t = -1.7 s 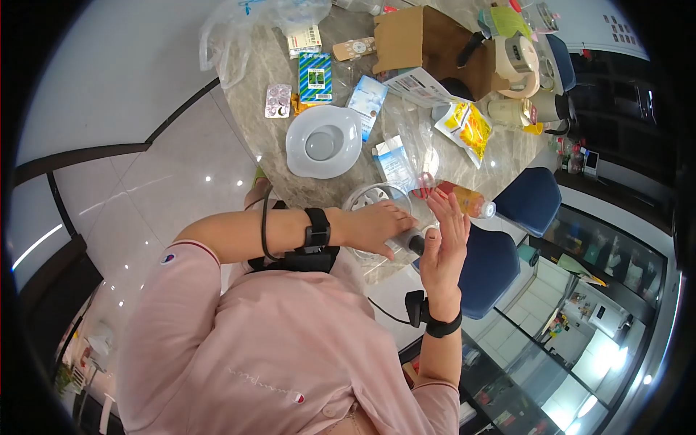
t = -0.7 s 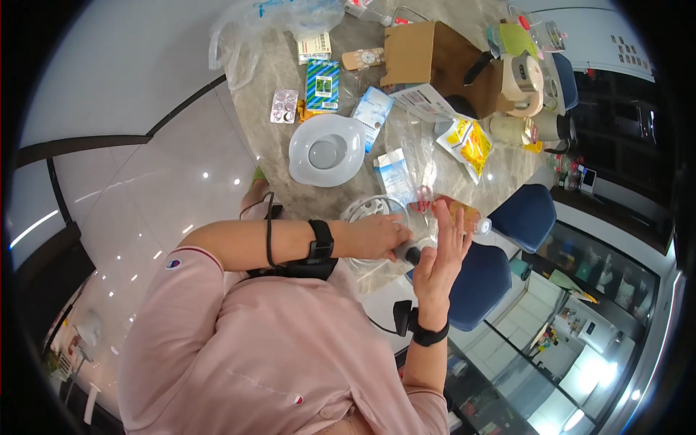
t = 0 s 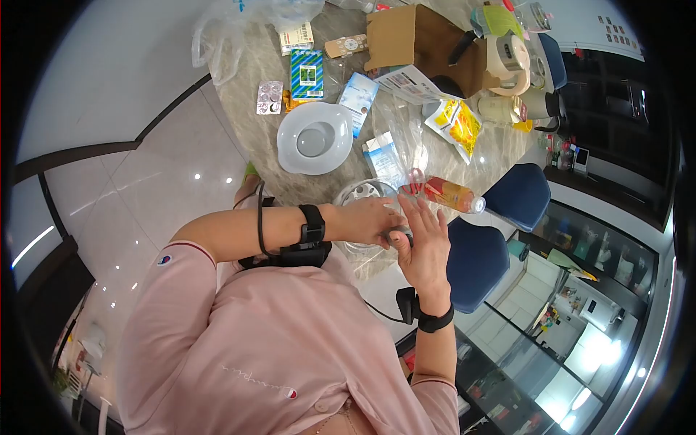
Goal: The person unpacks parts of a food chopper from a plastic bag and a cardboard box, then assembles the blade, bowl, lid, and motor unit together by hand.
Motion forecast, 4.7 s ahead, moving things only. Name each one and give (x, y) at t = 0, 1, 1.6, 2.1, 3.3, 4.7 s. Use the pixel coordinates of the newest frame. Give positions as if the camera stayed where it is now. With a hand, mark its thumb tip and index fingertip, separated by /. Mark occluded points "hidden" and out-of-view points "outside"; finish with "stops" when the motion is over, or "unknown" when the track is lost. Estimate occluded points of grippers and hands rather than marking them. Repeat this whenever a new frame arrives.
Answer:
left hand: (389, 246)/(400, 225) (386, 252)/(406, 222) (352, 194)/(350, 192) (344, 196)/(339, 197) (349, 199)/(350, 185) (399, 244)/(410, 223)
right hand: (384, 233)/(403, 197) (460, 261)/(453, 233) (418, 266)/(419, 255) (378, 264)/(384, 253) (391, 268)/(399, 256) (378, 277)/(385, 267)

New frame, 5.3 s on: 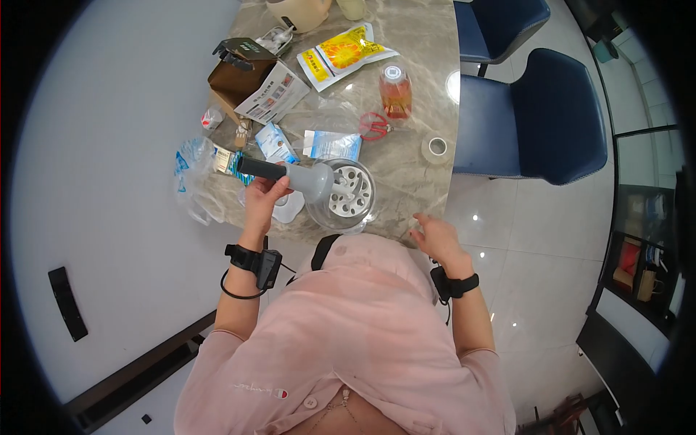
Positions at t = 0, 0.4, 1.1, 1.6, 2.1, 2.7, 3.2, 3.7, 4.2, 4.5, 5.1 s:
gray chopper motor unit with black handle: (294, 176) (293, 175) (303, 198) (308, 196) (315, 194) (297, 191) (318, 189) (313, 202) (315, 200) (279, 199) (318, 197)
left hand: (287, 179)/(284, 165) (285, 175)/(282, 164) (281, 197)/(282, 179) (235, 217)/(239, 209) (241, 214)/(246, 206) (242, 217)/(246, 209) (240, 217)/(245, 209) (244, 219)/(248, 211) stops
right hand: (413, 231)/(418, 219) (415, 231)/(419, 219) (276, 180)/(272, 175) (272, 186)/(290, 168) (281, 182)/(293, 165) (257, 164)/(274, 149) (280, 162)/(298, 155) (281, 194)/(294, 185) (281, 187)/(295, 180) (241, 181)/(253, 167) (281, 181)/(298, 174)

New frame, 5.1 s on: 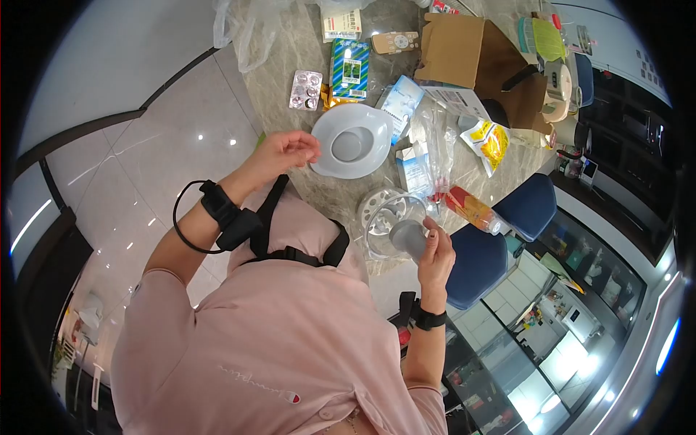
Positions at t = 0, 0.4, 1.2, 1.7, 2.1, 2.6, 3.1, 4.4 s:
gray chopper motor unit with black handle: (410, 239) (415, 241) (422, 250) (440, 270) (433, 263) (468, 293) (449, 299) (444, 283)
white perforated blade attachment: (382, 212) (382, 212) (382, 212) (382, 212) (382, 212) (382, 212) (391, 223) (407, 239)
left hand: (311, 153)/(319, 147) (313, 156)/(320, 149) (316, 169)/(323, 163) (320, 148)/(326, 144) (379, 182)/(381, 176) (390, 216)/(395, 208) (400, 237)/(411, 232) (405, 235)/(411, 225)
right hand: (435, 231)/(429, 220) (459, 239)/(452, 219) (470, 250)/(462, 234) (480, 288)/(495, 271) (435, 274)/(469, 259) (476, 305)/(482, 293) (462, 312)/(457, 303) (456, 294)/(455, 283)

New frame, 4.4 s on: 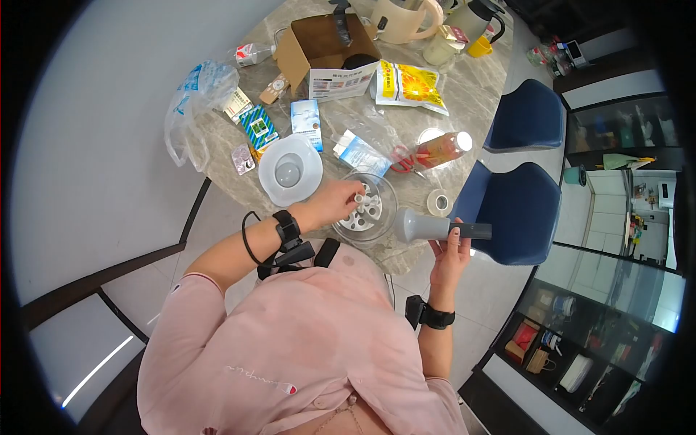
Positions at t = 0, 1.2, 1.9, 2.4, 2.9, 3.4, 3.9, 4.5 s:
gray chopper motor unit with black handle: (437, 227) (398, 213) (395, 211) (393, 208) (398, 213) (386, 210) (395, 214) (373, 205)
white round chopper lid: (290, 170) (290, 170) (290, 170) (295, 171) (301, 170) (322, 182) (315, 176) (312, 177)
left hand: (359, 206)/(358, 194) (310, 201)/(311, 197) (280, 175)/(277, 166) (287, 172)/(263, 148) (284, 168)/(284, 159) (298, 168)/(308, 163) (287, 165)/(303, 160) (287, 165)/(299, 160)
right hand: (457, 230)/(454, 221) (409, 215)/(413, 208) (408, 222)/(420, 208) (399, 221)/(410, 207) (403, 224)/(416, 210) (387, 220)/(401, 204) (396, 224)/(412, 208) (372, 214)/(386, 196)

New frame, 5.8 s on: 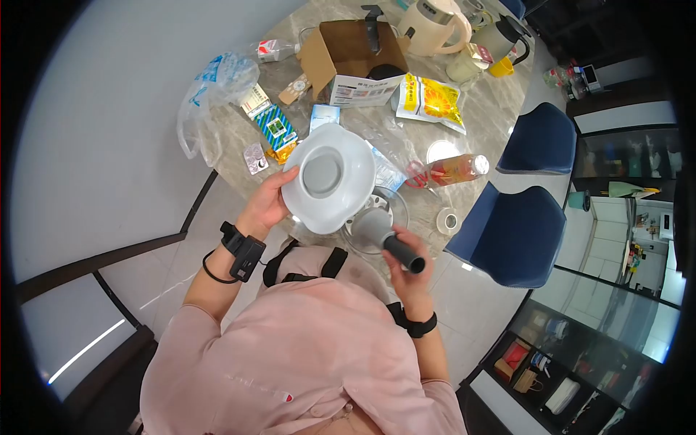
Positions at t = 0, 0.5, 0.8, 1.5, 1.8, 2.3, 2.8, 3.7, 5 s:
gray chopper motor unit with black handle: (384, 237) (410, 230) (445, 237) (430, 154) (407, 103) (360, 37) (322, 86) (351, 49) hidden
white round chopper lid: (327, 177) (327, 179) (326, 179) (298, 170) (277, 159) (258, 124) (253, 125) (270, 100) (431, 247)
open cardboard box: (352, 62) (352, 62) (352, 62) (352, 62) (352, 62) (352, 62) (372, 101) (366, 70) (366, 70)
left hand: (294, 167)/(307, 163) (294, 168)/(305, 163) (293, 169)/(304, 165) (265, 164)/(278, 161) (245, 157)/(259, 153) (227, 123)/(239, 120) (224, 125)/(235, 123) (236, 102)/(248, 93) (316, 132)/(317, 119)
right hand: (390, 246)/(405, 234) (412, 234)/(425, 224) (456, 234)/(471, 218) (433, 175)/(439, 144) (420, 127)/(436, 105) (372, 58)/(388, 41) (334, 114)/(317, 94) (356, 133)/(359, 117) (448, 269)/(450, 261)

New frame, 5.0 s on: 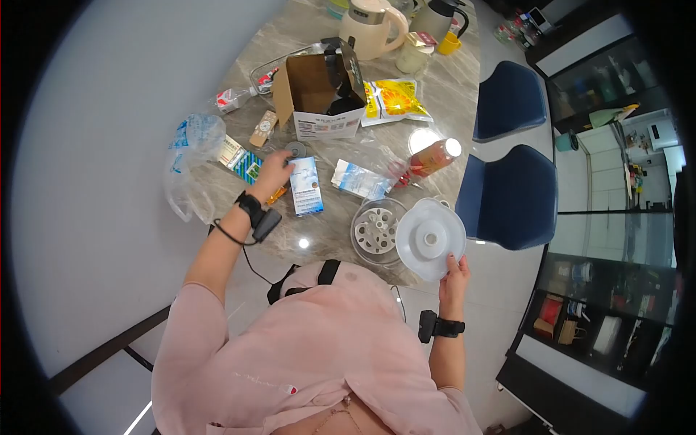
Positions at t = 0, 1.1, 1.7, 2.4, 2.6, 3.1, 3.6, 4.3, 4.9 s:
white round chopper lid: (430, 238) (378, 229) (384, 228) (384, 223) (384, 220) (384, 233) (386, 234) stops
clear chopper bowl: (380, 232) (380, 232) (380, 232) (380, 232) (380, 232) (380, 232) (385, 247) stops
small clear round cap: (295, 151) (280, 168) (367, 231) hidden hidden hidden (357, 236) stops
left hand: (292, 166)/(290, 153) (270, 161)/(272, 154) (368, 222)/(368, 222) (383, 228)/(381, 217) (369, 205)/(366, 184) (367, 219)/(365, 199) (359, 218)/(351, 217) (356, 229)/(351, 228) (365, 231)/(363, 226)
right hand: (450, 254)/(451, 246) (384, 263)/(373, 251) (400, 259)/(402, 247) (404, 254)/(402, 244) (406, 254)/(406, 243) (403, 265)/(406, 262) (411, 252)/(410, 253) (390, 246)/(395, 239) (390, 243)/(397, 237)

